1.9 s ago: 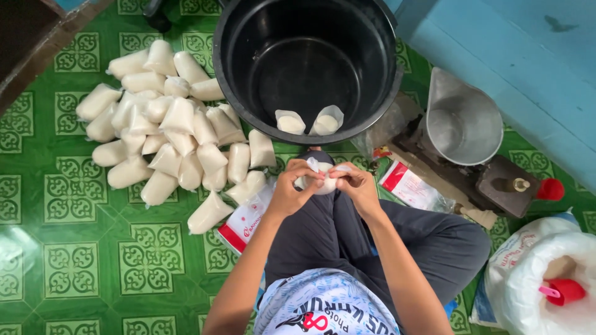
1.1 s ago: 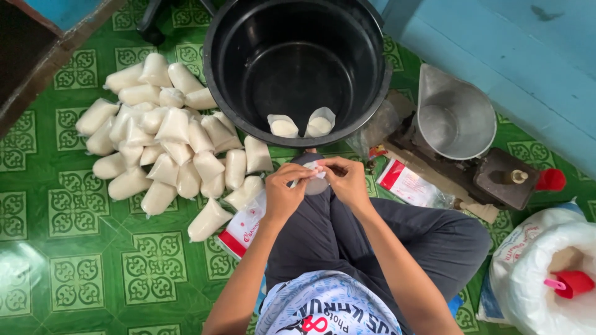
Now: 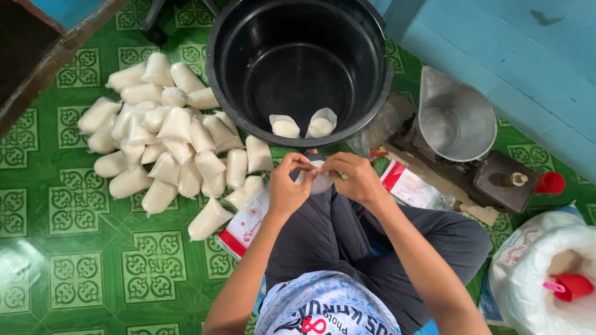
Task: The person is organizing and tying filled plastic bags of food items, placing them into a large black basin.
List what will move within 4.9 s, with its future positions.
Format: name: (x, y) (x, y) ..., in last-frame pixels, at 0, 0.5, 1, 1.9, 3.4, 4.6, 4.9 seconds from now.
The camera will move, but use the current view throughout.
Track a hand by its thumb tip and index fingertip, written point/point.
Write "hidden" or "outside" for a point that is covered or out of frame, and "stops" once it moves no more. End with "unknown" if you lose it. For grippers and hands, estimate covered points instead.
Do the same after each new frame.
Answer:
left hand: (319, 172)/(308, 166) (315, 170)/(313, 167) (323, 165)/(314, 165) (318, 173)/(306, 174) (315, 172)/(313, 179) (327, 174)/(316, 164) (321, 172)/(313, 177)
right hand: (327, 168)/(323, 172) (319, 173)/(322, 173) (323, 166)/(323, 170) (329, 174)/(330, 174) (327, 168)/(335, 171) (320, 168)/(318, 169) (321, 166)/(321, 161)

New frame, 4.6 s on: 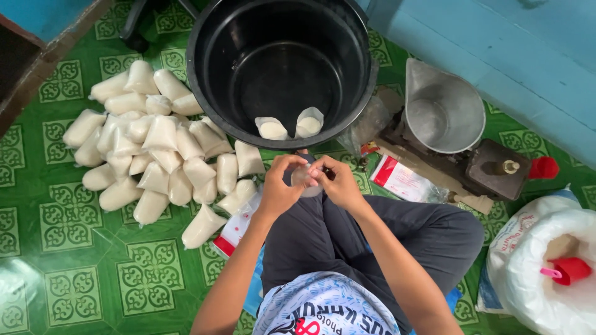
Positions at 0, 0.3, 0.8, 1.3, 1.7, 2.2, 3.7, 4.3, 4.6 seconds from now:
left hand: (316, 176)/(305, 167) (311, 174)/(303, 180) (293, 175)/(291, 182) (313, 181)/(310, 181) (309, 179)/(301, 177) (311, 182)/(300, 175) (305, 177)/(308, 169) (307, 176)/(303, 181) (309, 175)/(304, 178)
right hand: (310, 170)/(308, 172) (312, 168)/(311, 163) (319, 158)/(317, 161) (306, 169)/(318, 168) (307, 175)/(309, 164) (305, 175)/(307, 169) (311, 178)/(317, 182) (314, 179)/(319, 182) (315, 182)/(319, 184)

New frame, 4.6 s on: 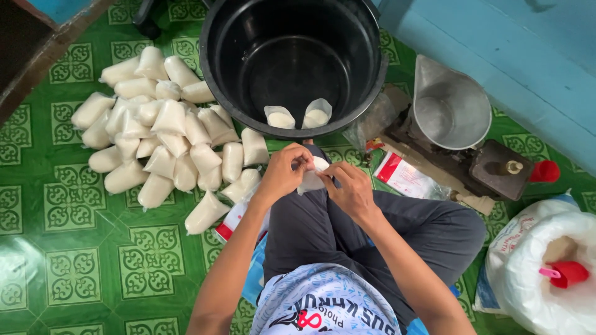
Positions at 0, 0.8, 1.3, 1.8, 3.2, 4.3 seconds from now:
small plastic bag of white grains: (313, 174) (311, 174) (313, 174) (316, 178) (251, 194) (138, 172)
left hand: (314, 165)/(310, 168) (317, 165)/(312, 159) (317, 159)/(305, 167) (313, 169)/(307, 169) (193, 259)/(188, 284) (205, 274)/(195, 296)
right hand: (321, 171)/(325, 174) (316, 177)/(321, 172) (315, 171)/(319, 176) (304, 200)/(326, 163) (250, 211)/(262, 173) (161, 181)/(117, 155)

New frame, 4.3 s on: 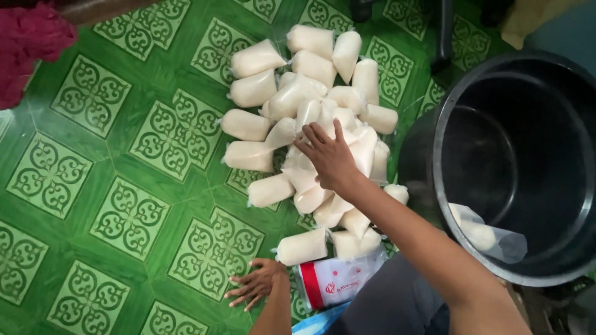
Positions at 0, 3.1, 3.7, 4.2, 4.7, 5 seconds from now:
small plastic bag of white grains: (309, 167) (349, 134) stops
small plastic bag of white grains: (465, 220) (461, 206) outside outside outside outside
left hand: (252, 263)/(232, 280) (214, 263)/(197, 282) (221, 239)/(201, 259) (359, 288)/(345, 259) outside outside
right hand: (305, 176)/(295, 129) (479, 219)/(476, 219) outside outside outside outside

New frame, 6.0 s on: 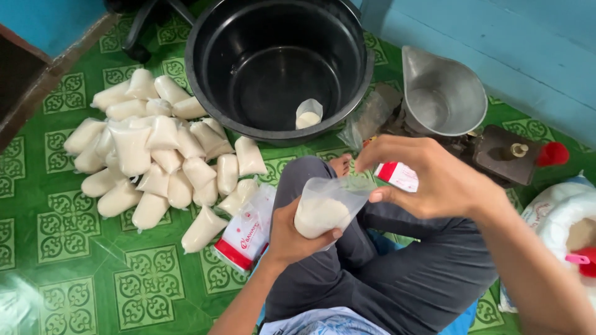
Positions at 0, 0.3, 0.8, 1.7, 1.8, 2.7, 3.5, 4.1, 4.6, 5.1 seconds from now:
small plastic bag of white grains: (327, 207) (321, 206) (327, 223) (333, 225) (333, 212) (336, 192) (317, 194) (314, 195) (317, 209) (328, 233)
left hand: (338, 234)/(325, 201) (347, 232)/(331, 206) (337, 249)/(329, 218) (344, 249)/(332, 217) (343, 232)/(327, 204) (326, 230)/(302, 169) (333, 213)/(321, 188) (332, 210)/(318, 195) (335, 222)/(324, 207) (335, 246)/(324, 234)
right hand: (369, 201)/(363, 172) (309, 210)/(324, 153) (326, 187)/(353, 193) (343, 216)/(363, 197) (382, 214)/(363, 159) (348, 172)/(320, 161) (340, 161)/(322, 159) (331, 180)/(339, 140) (312, 187)/(338, 189) (336, 197)/(371, 195)

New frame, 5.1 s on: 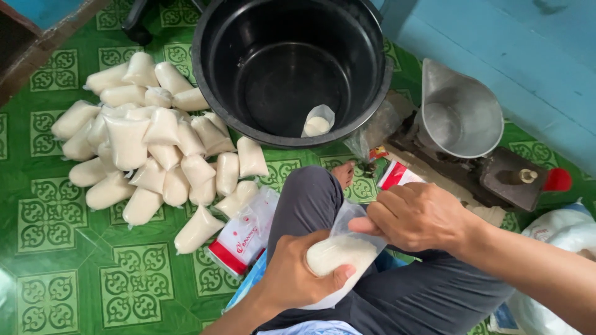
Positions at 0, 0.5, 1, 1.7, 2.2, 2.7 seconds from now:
small plastic bag of white grains: (342, 256) (327, 207) (318, 190) (317, 175) (320, 180) (323, 182)
left hand: (349, 271)/(337, 255) (335, 223)/(329, 200) (321, 207)/(310, 154) (303, 174)/(298, 173) (313, 180)/(300, 163) (312, 186)/(301, 176)
right hand: (353, 219)/(391, 220) (350, 226)/(353, 180) (334, 173)/(334, 175) (331, 164)/(328, 163) (331, 164)/(331, 162) (340, 170)/(337, 172)

